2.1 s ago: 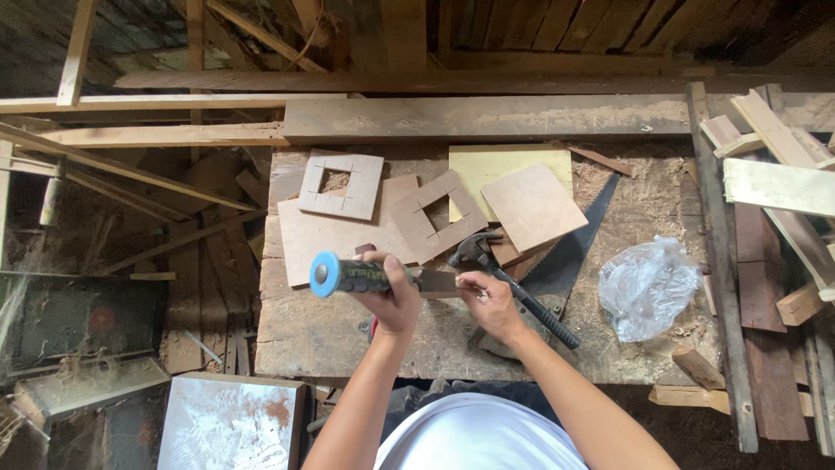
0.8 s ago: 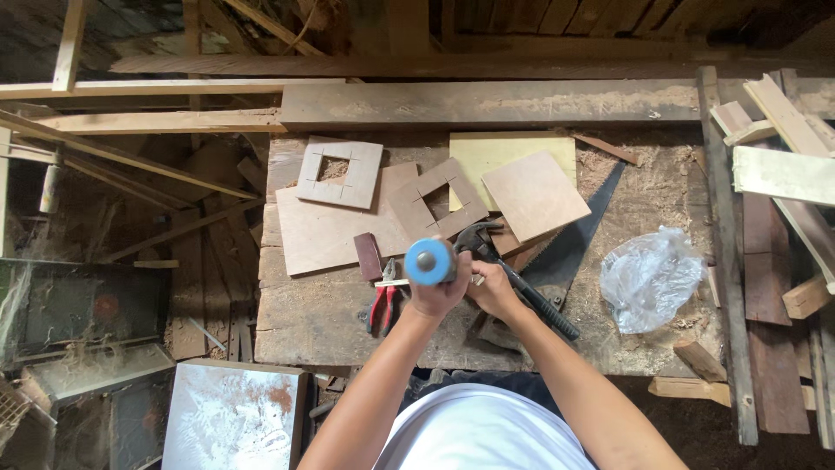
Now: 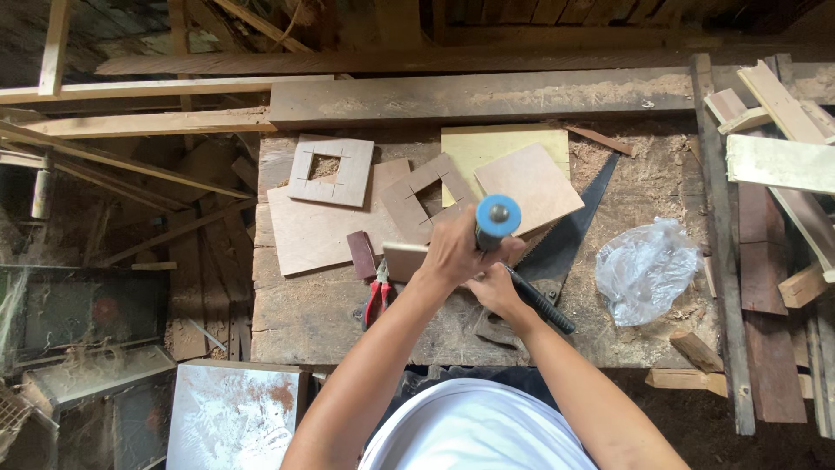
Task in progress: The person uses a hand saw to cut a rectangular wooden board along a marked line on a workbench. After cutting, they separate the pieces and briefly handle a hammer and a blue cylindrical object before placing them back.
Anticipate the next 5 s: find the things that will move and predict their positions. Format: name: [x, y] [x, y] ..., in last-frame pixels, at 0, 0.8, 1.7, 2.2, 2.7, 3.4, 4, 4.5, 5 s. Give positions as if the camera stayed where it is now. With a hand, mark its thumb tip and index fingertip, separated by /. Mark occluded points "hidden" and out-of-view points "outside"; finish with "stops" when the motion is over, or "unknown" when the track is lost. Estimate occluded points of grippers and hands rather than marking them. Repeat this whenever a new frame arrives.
chisel with blue-capped handle: [485, 232] [493, 231] [475, 237] [479, 240] [475, 245] [469, 247] [470, 254] [463, 247] [456, 237]
black claw hammer: [513, 277] [513, 277] [513, 277] [513, 277] [513, 277] [516, 276] [523, 237] [601, 241] [557, 226]
left hand: [521, 248]/[490, 218] [525, 244]/[502, 213] [498, 238]/[478, 224] [501, 242]/[483, 226] [494, 248]/[480, 232] [489, 245]/[479, 238] [492, 248]/[482, 241] [487, 242]/[481, 245] [483, 232]/[470, 234]
right hand: [460, 278]/[462, 264] [464, 272]/[465, 246] [466, 278]/[467, 266] [469, 275]/[467, 264] [469, 277]/[467, 263] [507, 285]/[518, 274] [527, 278]/[530, 268] [605, 290]/[613, 267] [551, 277]/[558, 265]

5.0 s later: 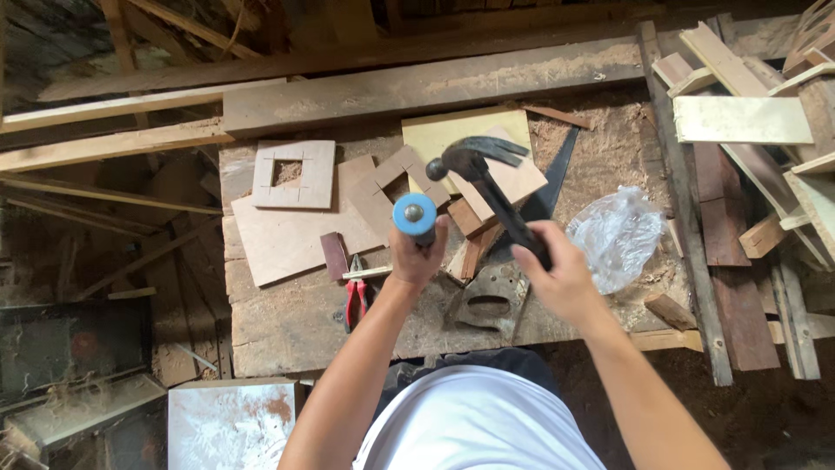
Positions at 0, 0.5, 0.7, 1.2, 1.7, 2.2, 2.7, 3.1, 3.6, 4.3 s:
chisel with blue-capped handle: [417, 226] [415, 221] [414, 221] [441, 231] [466, 236] [453, 226] [425, 231] [446, 235] [460, 245] [455, 221]
black claw hammer: [497, 200] [446, 226] [428, 222] [413, 216] [415, 216] [413, 214] [417, 201] [414, 214] [418, 218] [415, 210]
left hand: [444, 217]/[431, 221] [442, 213]/[430, 217] [442, 212]/[429, 217] [463, 236]/[447, 221] [476, 246]/[468, 216] [467, 238]/[457, 216] [452, 228]/[442, 230] [462, 242]/[452, 223] [469, 247]/[461, 227] [468, 230]/[454, 209]
right hand: [515, 254]/[521, 242] [449, 270]/[455, 250] [428, 269]/[435, 248] [429, 267]/[430, 251] [433, 267]/[436, 253] [430, 265]/[433, 249] [424, 267]/[434, 228] [432, 267]/[432, 251] [435, 272]/[437, 255] [427, 258]/[429, 245]

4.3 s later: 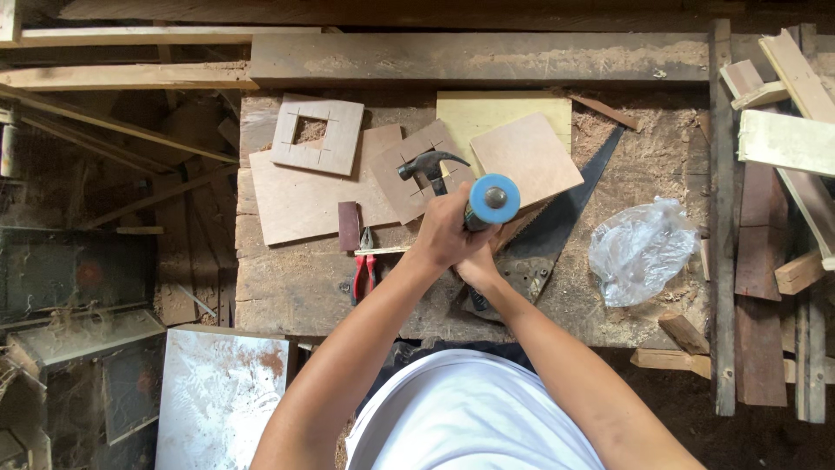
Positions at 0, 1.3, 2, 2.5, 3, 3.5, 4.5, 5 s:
chisel with blue-capped handle: [485, 210] [474, 212] [461, 224] [459, 225] [466, 224] [463, 226] [459, 224] [454, 222]
black claw hammer: [441, 191] [441, 188] [452, 188] [554, 198] [597, 249] [586, 250] [567, 251] [576, 243]
left hand: [497, 221]/[486, 197] [485, 225]/[478, 203] [481, 233]/[471, 219] [481, 230]/[471, 220] [481, 225]/[477, 203] [481, 227]/[475, 212] [480, 225]/[474, 201] [475, 224]/[468, 210]
right hand: [443, 241]/[447, 227] [444, 240]/[447, 224] [456, 245]/[460, 232] [554, 245]/[555, 211] [632, 305]/[639, 256] [614, 301]/[623, 253] [602, 301]/[611, 251] [597, 290]/[612, 242]

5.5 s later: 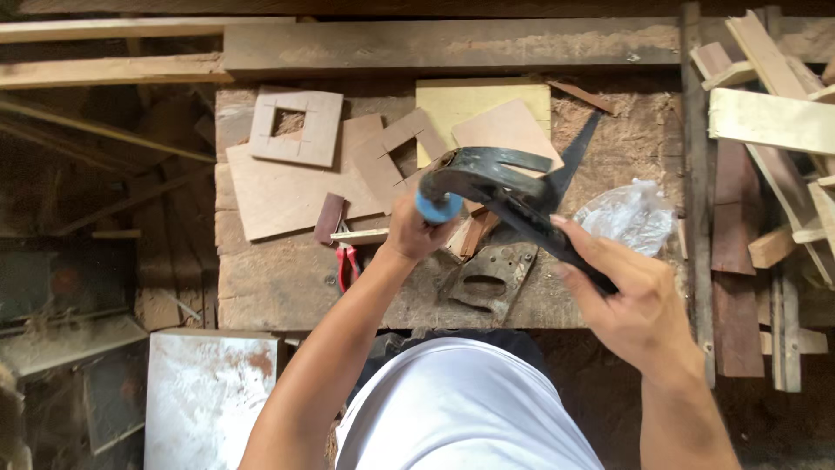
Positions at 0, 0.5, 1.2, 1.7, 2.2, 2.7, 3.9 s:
chisel with blue-capped handle: [436, 209] [412, 201] [355, 185] [355, 190] [349, 202] [298, 205] [297, 218]
black claw hammer: [528, 219] [510, 187] [467, 198] [453, 192] [456, 203] stops
small rectangular plywood board: [382, 235] [382, 235] [382, 235] [382, 235] [382, 235] [359, 230] [403, 247]
left hand: [455, 210]/[447, 186] [436, 202]/[426, 194] [355, 156]/[351, 165] [359, 165]/[353, 172] [346, 185]/[340, 191] [259, 190]/[278, 190] [255, 193]/[290, 210]
right hand: [563, 264]/[562, 220] [540, 243]/[548, 200] [484, 230]/[487, 207] [472, 227]/[477, 208] [439, 240]/[436, 229] [413, 245]/[413, 235] [435, 237]/[434, 227]

